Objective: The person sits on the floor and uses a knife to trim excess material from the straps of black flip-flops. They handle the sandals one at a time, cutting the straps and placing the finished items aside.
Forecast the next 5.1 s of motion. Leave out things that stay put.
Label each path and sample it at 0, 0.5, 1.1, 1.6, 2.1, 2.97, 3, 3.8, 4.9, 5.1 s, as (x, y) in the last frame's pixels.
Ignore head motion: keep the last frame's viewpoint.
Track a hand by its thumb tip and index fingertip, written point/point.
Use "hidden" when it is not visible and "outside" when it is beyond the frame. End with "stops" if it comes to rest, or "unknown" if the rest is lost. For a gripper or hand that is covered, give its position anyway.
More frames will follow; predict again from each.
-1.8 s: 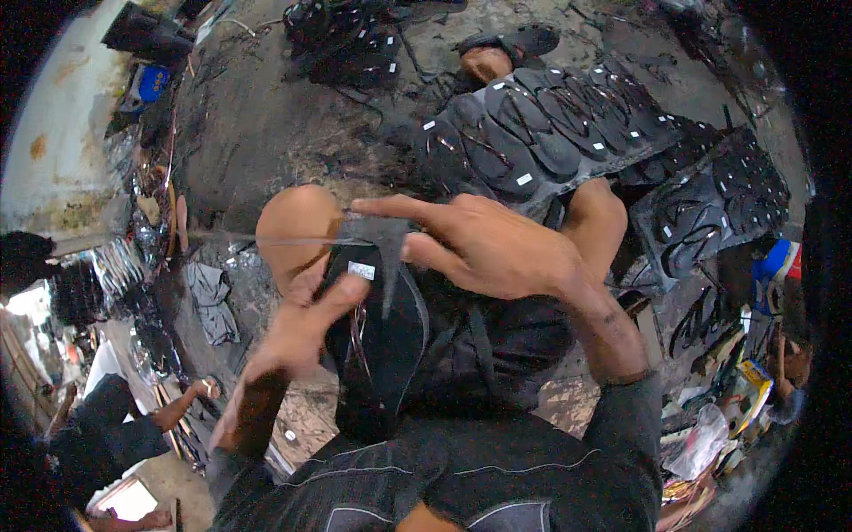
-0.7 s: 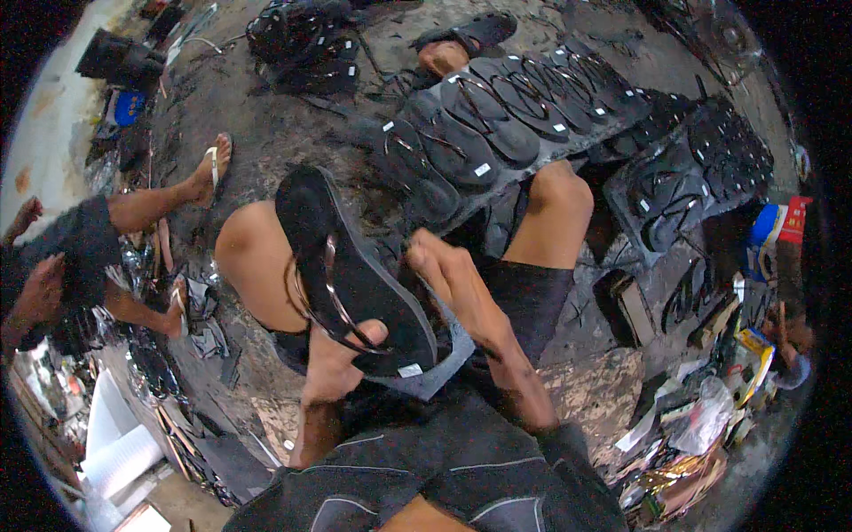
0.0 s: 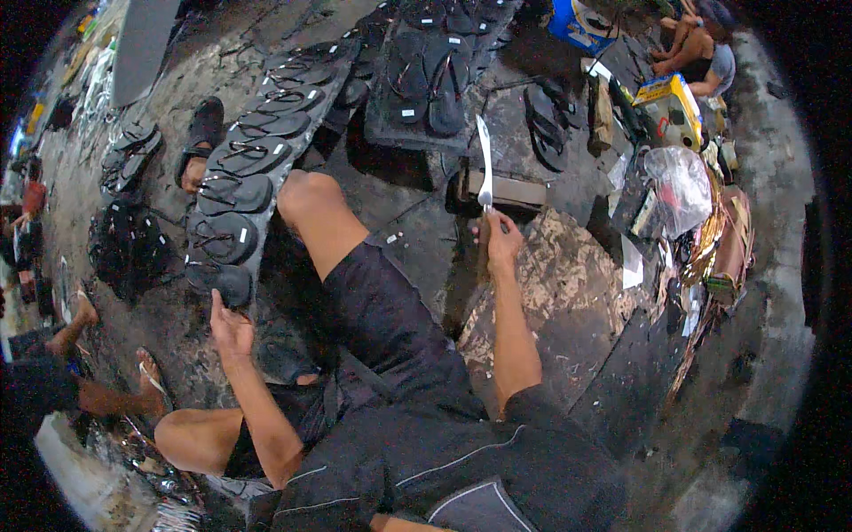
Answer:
long knife: (486, 180) (516, 213) (376, 217) (243, 299) (200, 283) (119, 325) (127, 319) (181, 388) (202, 343) (177, 368)
rubber sheet of flip-flops: (260, 153) (233, 168) (227, 206) (215, 218) (215, 216) (219, 202) stops
black flip-flop: (220, 279) (202, 286) (173, 323) (164, 318) (167, 322) (163, 469) (163, 470) (157, 457) (146, 408) (153, 411)
black flip-flop: (222, 239) (222, 239) (195, 278) (195, 271) (202, 271) (193, 282) stops
black flip-flop: (234, 194) (234, 194) (211, 234) stops
black flip-flop: (250, 157) (250, 157) (225, 193) (211, 198) (207, 201) (201, 205) stops
left hand: (209, 295)/(223, 287) (204, 275)/(222, 278) (192, 306)/(207, 326) (192, 305)/(213, 314) (200, 308)/(222, 304) (166, 406)/(170, 391) (167, 408)/(172, 394) (188, 414)/(190, 405) (229, 388)/(213, 377) (241, 399)/(217, 383)
right hand: (489, 218)/(488, 220) (499, 243)/(503, 241) (388, 251)/(390, 236) (274, 323)/(296, 322) (253, 299)/(245, 283) (188, 383)/(192, 370) (203, 375)/(205, 363) (225, 377)/(238, 358) (268, 347)/(277, 329) (226, 363)/(245, 349)

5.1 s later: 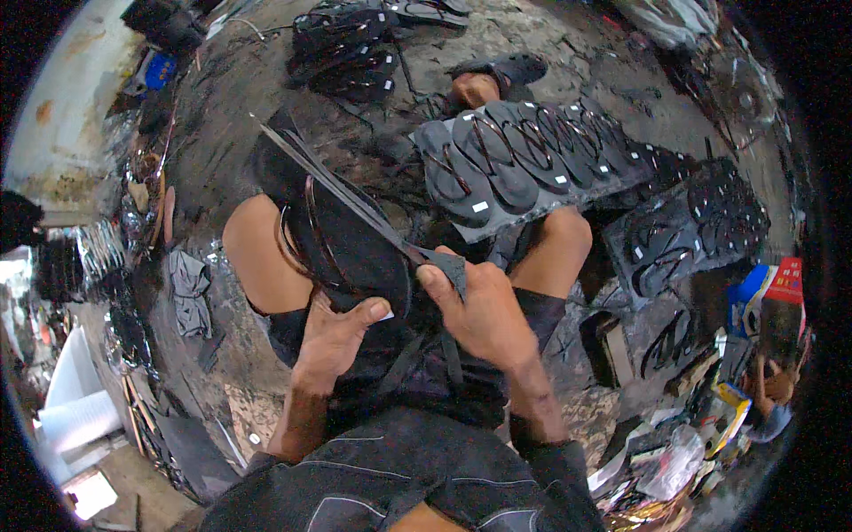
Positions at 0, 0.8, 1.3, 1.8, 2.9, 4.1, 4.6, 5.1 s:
long knife: (357, 206) (368, 198) (411, 117) (398, 268) (438, 250) (565, 212) (427, 217) (389, 145)
rubber sheet of flip-flops: (526, 162) (526, 162) (526, 162) (526, 162) (526, 162) (510, 151) (507, 153) (503, 146)
black flip-flop: (339, 233) (336, 256) (347, 293) (350, 324) (332, 193) hidden hidden hidden
black flip-flop: (453, 178) (453, 178) (453, 178) (453, 178) (453, 178) (415, 151) (393, 162) (395, 163)
black flip-flop: (497, 164) (497, 164) (497, 164) (497, 164) (497, 164) (465, 148) (449, 151) (446, 152)
black flip-flop: (537, 153) (537, 153) (537, 153) (537, 153) (537, 153) (513, 146) (498, 151) (495, 150)
left hand: (382, 305)/(365, 258) (352, 316)/(344, 295) (326, 224)/(325, 209) (339, 246)/(346, 230) (360, 205)/(364, 191) (439, 168)/(430, 191) (403, 183)/(401, 190) (404, 189)/(399, 201)
right hand: (420, 273)/(433, 277) (386, 227)/(392, 221) (396, 248)/(396, 216) (446, 329)/(459, 331) (463, 326)/(471, 321) (530, 282)/(527, 274) (433, 269)/(444, 273) (428, 222)/(430, 215)

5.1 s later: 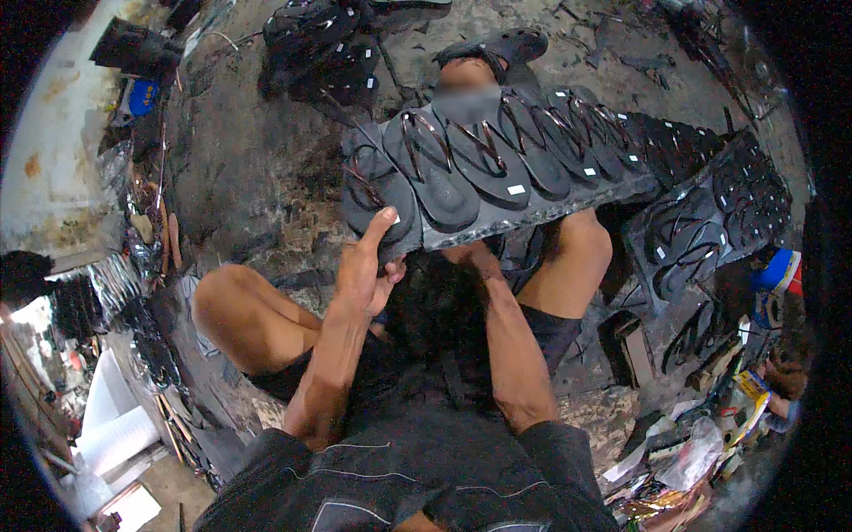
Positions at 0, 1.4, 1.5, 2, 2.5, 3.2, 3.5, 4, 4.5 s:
long knife: (379, 149) (400, 333) (404, 334) (384, 219) (435, 297) (410, 232) (386, 294) (445, 134) (420, 361)
rubber sheet of flip-flops: (499, 162) (512, 175) stops
black flip-flop: (375, 190) (336, 373) (338, 376) (338, 350) (294, 254) (337, 292) (329, 268) (371, 272) (348, 378)
black flip-flop: (433, 170) (407, 238) stops
black flip-flop: (491, 162) (449, 197) stops
left hand: (393, 213)/(391, 223) (279, 312)/(309, 291) (294, 320)/(317, 293) (267, 315)/(270, 263) (308, 283)/(315, 256) (366, 353)/(360, 304) (326, 314)/(332, 292) (372, 339)/(351, 291) (287, 321)/(309, 302)
right hand: (430, 230)/(434, 220) (450, 401)/(454, 395) (452, 393)/(461, 388) (435, 222)/(424, 206) (473, 383)/(475, 366) (426, 262)/(427, 267) (425, 359)/(435, 355) (397, 224)/(395, 213) (468, 434)/(469, 424)

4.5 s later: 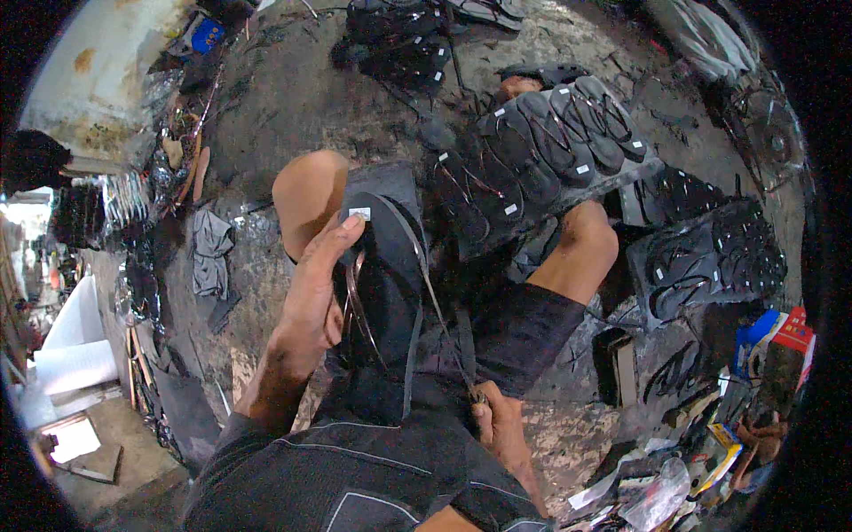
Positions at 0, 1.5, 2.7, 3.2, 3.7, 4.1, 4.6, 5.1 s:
long knife: (439, 317) (472, 258) (669, 280) (587, 210) (493, 200) (465, 177) (457, 80) (536, 120)
rubber sheet of flip-flops: (546, 160) (546, 160) (545, 124) (547, 158) (548, 155) (549, 164) (548, 159) (576, 167)
black flip-flop: (382, 299) (394, 243) hidden hidden hidden hidden hidden hidden
black flip-flop: (459, 197) (459, 197) (460, 115) (452, 138) (451, 136) (447, 152) (447, 151) (429, 245)
black flip-flop: (491, 180) (491, 180) (512, 120) (503, 148) (505, 145) (499, 155) (502, 155) (497, 180)
left hand: (352, 215)/(371, 212) (394, 244)/(401, 227) (500, 146)/(474, 155) (475, 150)/(453, 158) (471, 140)/(462, 153) (461, 152)/(454, 168) (459, 151)/(456, 163) (422, 219)/(407, 193)
right hand: (473, 398)/(474, 389) (502, 347)/(510, 341) (637, 323)/(610, 321) (544, 285)/(543, 275) (491, 239)/(493, 263) (470, 210)/(481, 207) (476, 147)/(477, 145) (468, 179)/(478, 158)

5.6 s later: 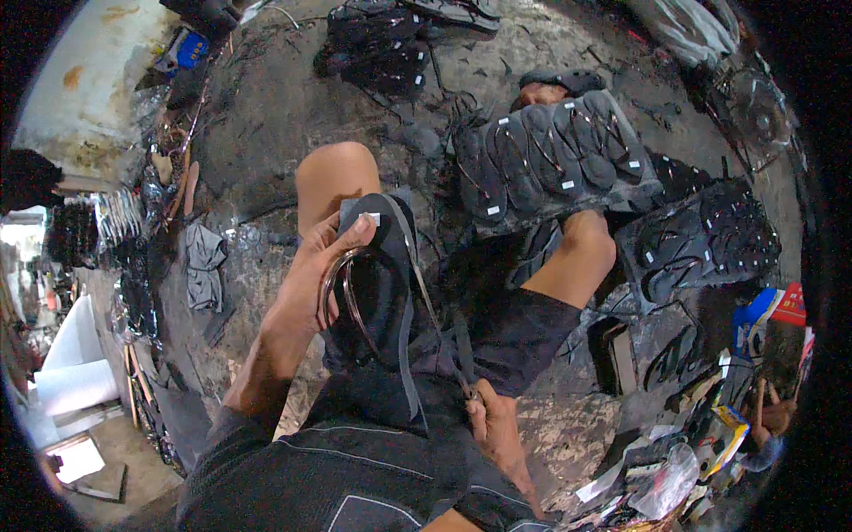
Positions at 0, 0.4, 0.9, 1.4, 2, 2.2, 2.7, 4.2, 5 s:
long knife: (437, 319) (409, 217) (585, 163) (469, 243) (411, 240) (404, 207) (543, 117) (527, 152) (413, 229)
black flip-flop: (373, 299) (383, 296) (383, 140) (397, 191) (371, 223) (381, 231) (440, 228) (393, 183) (386, 196)
left hand: (371, 217)/(379, 215) (396, 240)/(389, 228) (387, 169)/(391, 145) (434, 246)/(420, 215) (386, 268)/(379, 252) (388, 279)/(385, 261) (437, 280)/(410, 229) (404, 179)/(405, 158) (415, 250)/(403, 221)
right hand: (465, 397)/(469, 388) (460, 267)/(466, 277) (549, 237)/(531, 234) (496, 315)/(507, 319) (448, 314)/(453, 313) (443, 285)/(448, 284) (460, 172)/(467, 164) (509, 213)/(509, 181) (481, 296)/(492, 290)

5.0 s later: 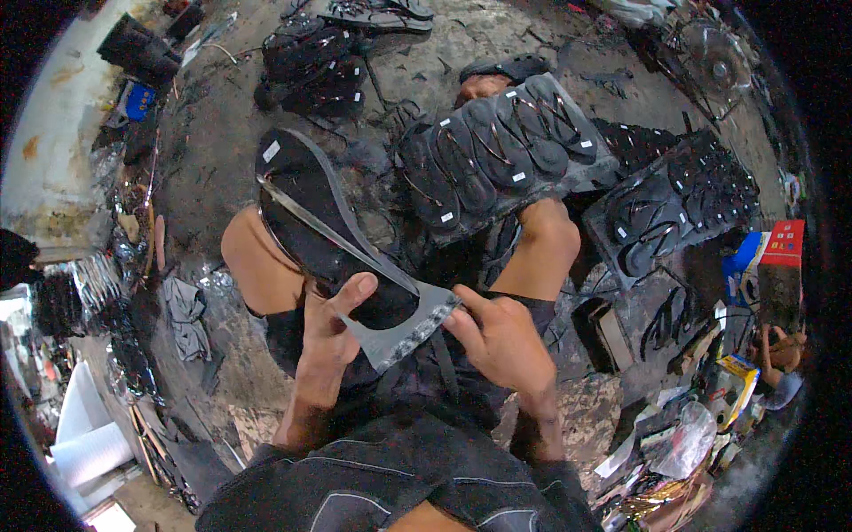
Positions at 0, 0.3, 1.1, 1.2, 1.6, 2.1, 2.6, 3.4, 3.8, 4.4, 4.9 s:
long knife: (366, 259) (485, 255) (481, 243) (466, 251) (412, 221) hidden hidden (415, 287) (399, 249) (577, 160) (447, 281)
rubber sheet of flip-flops: (503, 153) (503, 153) (457, 169) (455, 173) (456, 159) (452, 159) (465, 178) stops
black flip-flop: (333, 233) (393, 223) hidden hidden hidden hidden hidden hidden hidden hidden hidden
black flip-flop: (429, 180) (429, 180) (384, 188) (385, 195) (391, 205) (390, 205) (386, 232) (353, 336) (357, 332) (321, 109) (352, 215)
left hand: (369, 282)/(356, 253) (401, 260)/(381, 224) (396, 200)/(382, 220) (398, 206)/(389, 227) (393, 211)/(397, 228) (396, 214)/(401, 228) (391, 240)/(401, 255) (321, 237)/(340, 231) (363, 255)/(366, 234) (334, 211)/(332, 196) (383, 249)/(381, 227)
right hand: (445, 315)/(457, 305) (493, 250)/(480, 260) (479, 299)/(480, 303) (468, 308)/(477, 322) (434, 263)/(451, 276) (463, 260)/(467, 249) (395, 210)/(406, 209) (465, 352)/(462, 352) (461, 314)/(474, 309) (566, 221)/(544, 216) (475, 351)/(484, 347)

